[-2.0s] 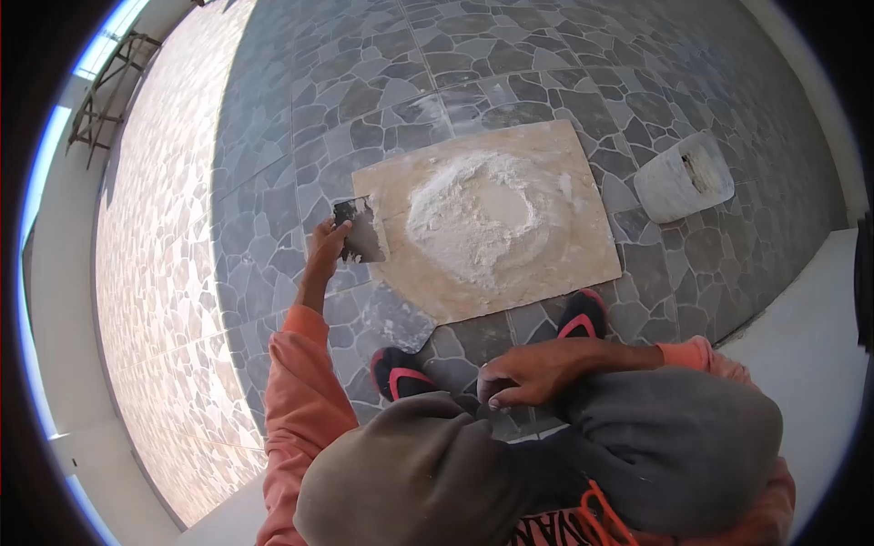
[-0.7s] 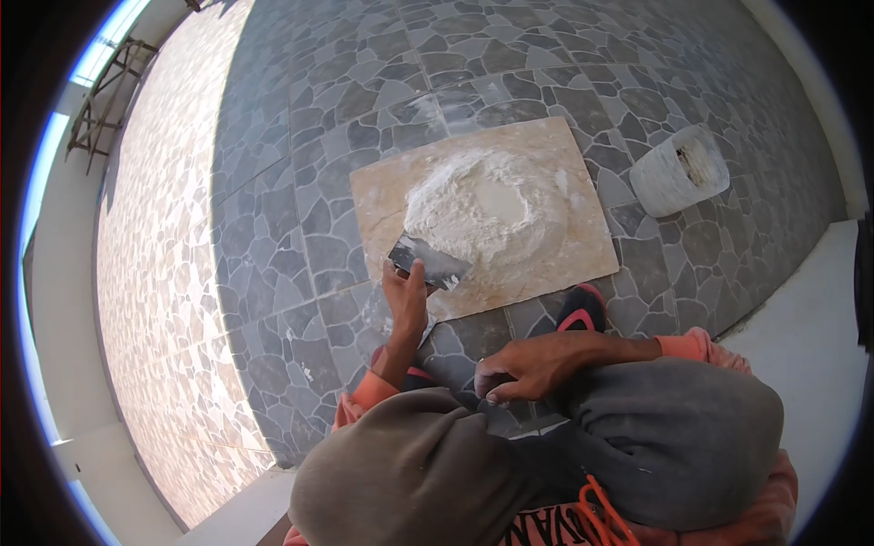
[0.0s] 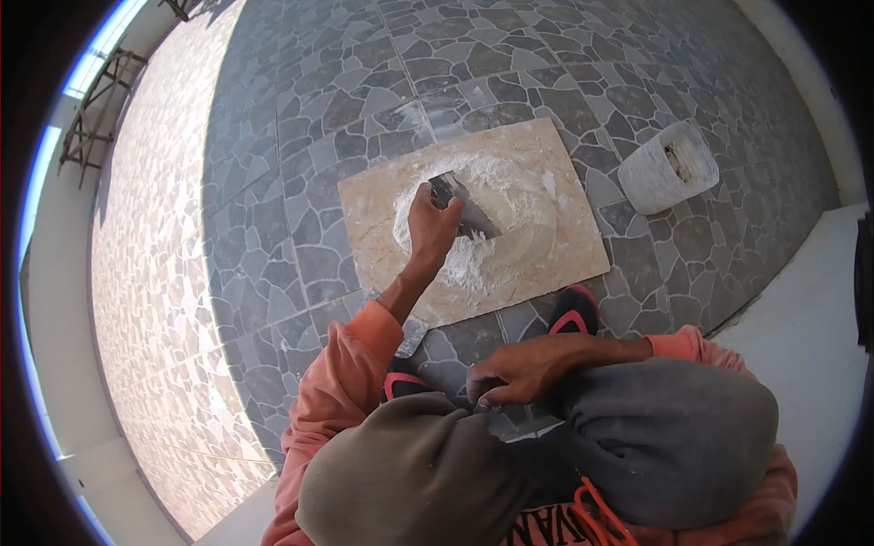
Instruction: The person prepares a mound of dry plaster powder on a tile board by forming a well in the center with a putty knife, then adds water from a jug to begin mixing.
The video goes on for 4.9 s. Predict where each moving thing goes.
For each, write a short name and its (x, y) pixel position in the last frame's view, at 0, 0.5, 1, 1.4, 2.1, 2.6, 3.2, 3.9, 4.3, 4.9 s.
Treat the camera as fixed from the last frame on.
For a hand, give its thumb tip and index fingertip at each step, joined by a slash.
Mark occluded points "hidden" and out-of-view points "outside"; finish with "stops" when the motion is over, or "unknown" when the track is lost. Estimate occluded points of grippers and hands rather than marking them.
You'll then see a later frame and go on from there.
dark shiny metal putty scraper: (464, 207) (479, 181) (369, 185) (371, 189) (401, 173) (451, 166) (498, 164) (502, 114) (475, 113) (416, 144)
left hand: (456, 201)/(446, 197) (478, 181)/(467, 165) (361, 173)/(356, 163) (363, 177)/(359, 161) (395, 164)/(398, 145) (441, 170)/(447, 151) (487, 172)/(487, 161) (328, 229)/(328, 223) (320, 272)/(318, 272) (337, 294)/(334, 294)
right hand: (489, 403)/(481, 398) (489, 401)/(480, 398) (491, 398)/(481, 394) (495, 390)/(481, 386) (498, 395)/(482, 390) (496, 393)/(484, 390) (496, 179)/(507, 175) (518, 111)/(512, 111) (486, 108)/(478, 105) (421, 131)/(415, 132)

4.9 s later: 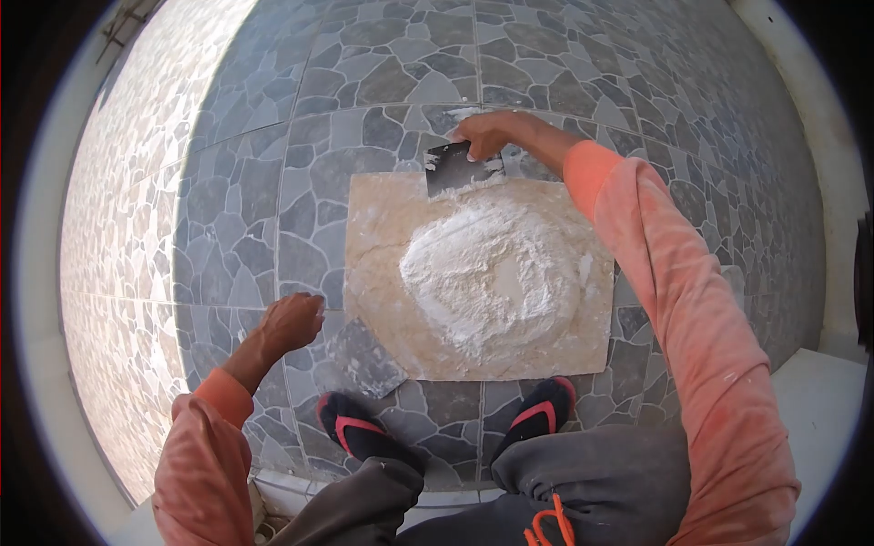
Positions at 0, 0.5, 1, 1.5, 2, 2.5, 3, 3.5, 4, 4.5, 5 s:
dark shiny metal putty scraper: (463, 167) (493, 185) (515, 187) (536, 213) (533, 203) (485, 164) (501, 183) (546, 194) (577, 221) (566, 194) (541, 194)
left hand: (317, 318)/(314, 314) (328, 323)/(324, 319) (330, 331)/(326, 328) (330, 335)/(326, 331) (327, 326)/(326, 324) (314, 332)/(312, 328) (321, 325)/(318, 320) (324, 319)/(320, 318) (337, 340)/(331, 328) (349, 350)/(332, 321) (346, 349)/(333, 326)
right hand: (475, 155)/(466, 151) (508, 177)/(500, 171) (531, 187)/(524, 170) (562, 221)/(557, 205) (562, 212)/(553, 190) (498, 154)/(485, 148) (509, 174)/(503, 166) (564, 197)/(557, 189) (595, 225)/(590, 215) (581, 187)/(575, 174) (551, 191)/(546, 176)

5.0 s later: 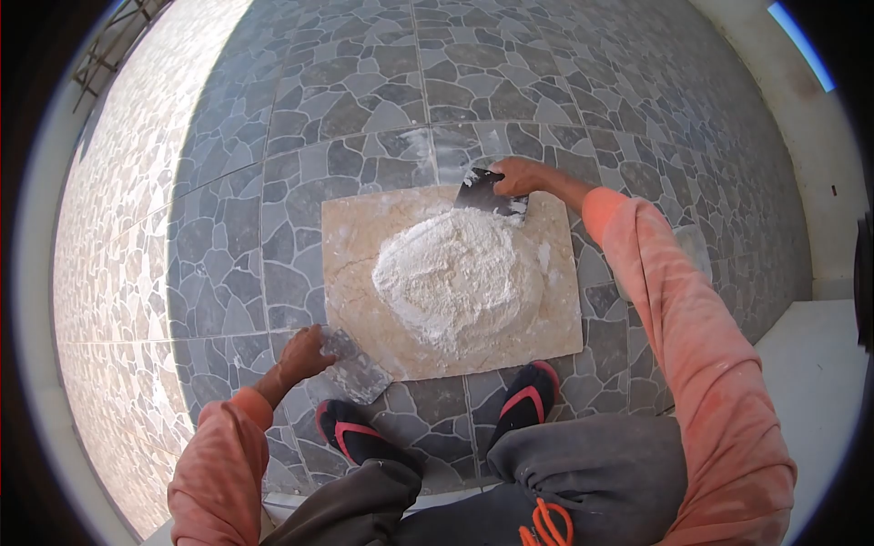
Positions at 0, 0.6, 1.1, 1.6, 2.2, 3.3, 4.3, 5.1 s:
dark shiny metal putty scraper: (490, 194) (510, 205) (503, 239) (468, 257) (524, 282) (508, 258) (497, 242) (502, 255)
gray plaster-stained wide scraper: (354, 367) (352, 364) (352, 367) (355, 371) (391, 356) (421, 288) (468, 286) (480, 281)
left hand: (333, 359)/(319, 339) (333, 360)/(314, 345) (327, 362)/(315, 348) (346, 359)/(333, 346) (375, 346)/(373, 334) (396, 255)/(403, 247) (471, 229)/(457, 241) (479, 225)/(461, 236)
right hand: (497, 189)/(493, 178) (521, 203)/(519, 197) (518, 237)/(517, 227) (487, 262)/(487, 248) (533, 277)/(530, 270) (515, 266)/(516, 272) (498, 266)/(503, 270) (508, 287)/(510, 283)

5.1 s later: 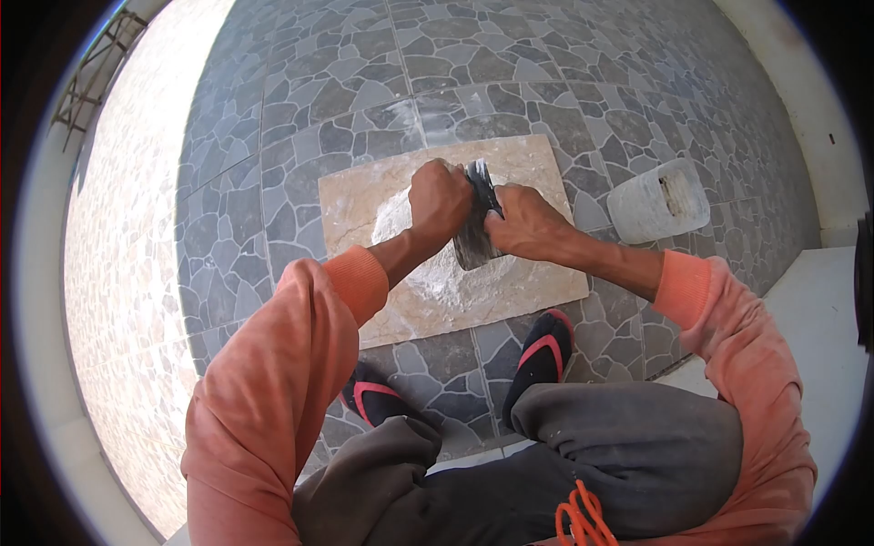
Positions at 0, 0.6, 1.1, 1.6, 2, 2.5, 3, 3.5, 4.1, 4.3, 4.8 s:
dark shiny metal putty scraper: (485, 191) (523, 180) (495, 214) (499, 210) (524, 184) (494, 161) (507, 167) (519, 181) (508, 204) (507, 208) (477, 213)
gray plaster-stained wide scraper: (471, 225) (436, 218) (453, 213) (457, 217) (437, 215) (479, 229) (449, 203) (438, 223) (424, 213) (427, 225) (400, 210)
left hand: (461, 170)/(448, 184) (441, 186)/(430, 183) (440, 162)/(430, 164) (446, 169)/(437, 172) (436, 184)/(423, 182) (480, 182)/(466, 182) (443, 163)/(429, 162) (432, 185)/(417, 183) (412, 240)/(410, 237) (413, 249)/(411, 247) (382, 211)/(383, 195)
right hand: (494, 220)/(497, 218) (530, 179)/(530, 184) (503, 216)/(508, 215) (504, 209)/(509, 211) (536, 182)/(534, 185) (504, 180)/(513, 179) (516, 171)/(519, 174) (529, 167)/(525, 174) (553, 206)/(530, 199) (529, 219)/(511, 216) (520, 210)/(501, 205)

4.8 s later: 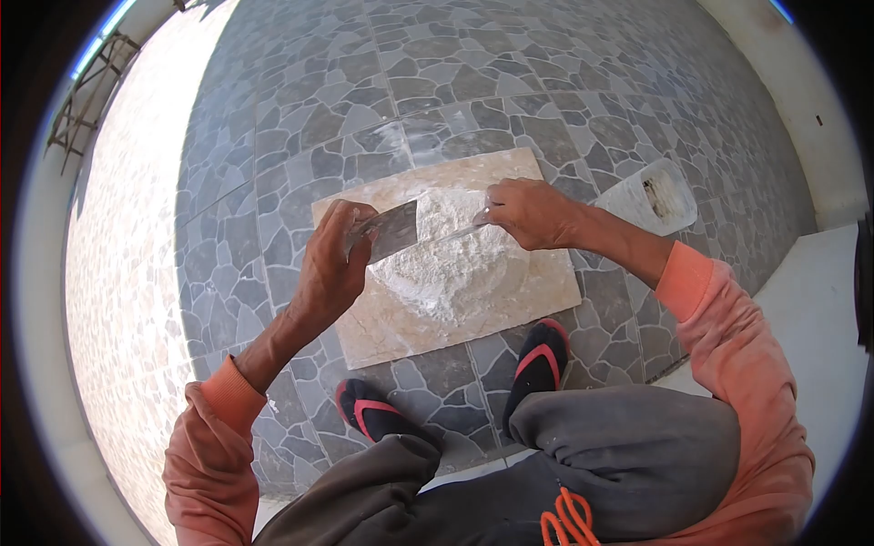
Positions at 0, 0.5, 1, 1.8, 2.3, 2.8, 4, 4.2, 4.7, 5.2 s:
dark shiny metal putty scraper: (462, 229) (463, 239) (474, 238) (476, 229) (461, 219) (459, 234) (489, 193) (549, 205) (569, 270) (541, 257)
gray plaster-stained wide scraper: (385, 232) (411, 279) (431, 264) (418, 236) (396, 233) (407, 221) (383, 247) (352, 225) (350, 271) (392, 269)
left hand: (368, 233)/(368, 218) (413, 257)/(421, 236) (436, 236)/(441, 223) (400, 260)/(411, 251) (370, 240)/(370, 224) (390, 218)/(391, 190) (373, 224)/(366, 207) (327, 211)/(319, 206) (315, 227)/(331, 241) (391, 241)/(387, 240)
right hand: (503, 224)/(484, 221) (490, 244)/(474, 241) (497, 238)/(483, 236) (516, 231)/(509, 226) (494, 219)/(485, 217) (484, 228)/(486, 227) (523, 199)/(517, 185) (565, 207)/(568, 198) (566, 271)/(565, 262) (545, 258)/(542, 246)

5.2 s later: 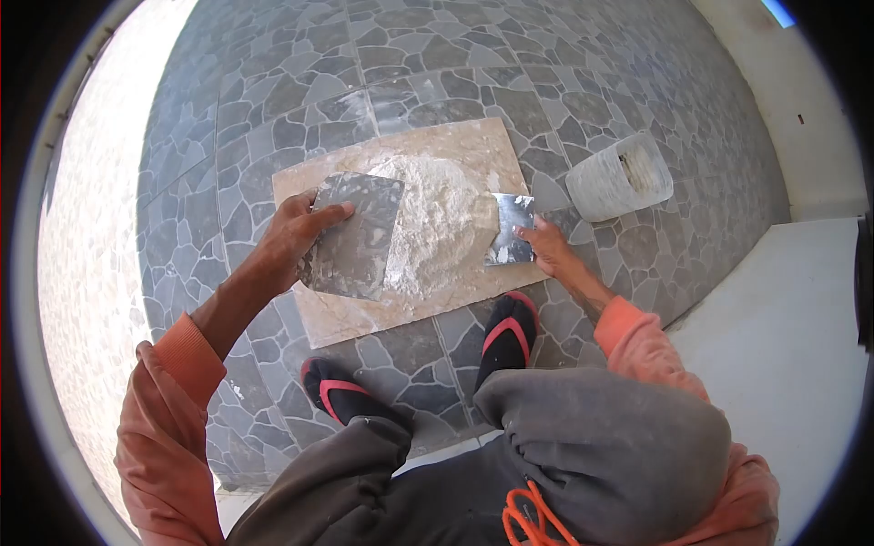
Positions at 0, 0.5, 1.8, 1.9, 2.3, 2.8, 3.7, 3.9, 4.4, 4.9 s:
dark shiny metal putty scraper: (511, 228) (506, 219) (509, 192) (503, 192) (494, 181) (461, 155) (473, 154) (455, 162) (534, 246) (500, 254)
gray plaster-stained wide scraper: (352, 235) (312, 237) (332, 253) (335, 252) (331, 255) (331, 257) (323, 255) (325, 255) (324, 265) (335, 264)
left hand: (352, 203)/(348, 205) (307, 207)/(308, 212) (328, 228)/(325, 231) (331, 229)/(329, 233) (327, 229)/(325, 232) (325, 233)/(323, 234) (318, 232)/(318, 236) (319, 232)/(316, 235) (321, 240)/(318, 241) (332, 240)/(327, 242)
right hand: (514, 229)/(511, 216) (513, 217)/(510, 207) (513, 188)/(521, 173) (505, 189)/(507, 177) (502, 178)/(504, 167) (471, 157)/(472, 144) (478, 148)/(478, 134) (468, 164)/(470, 149) (537, 242)/(537, 235) (504, 250)/(505, 244)

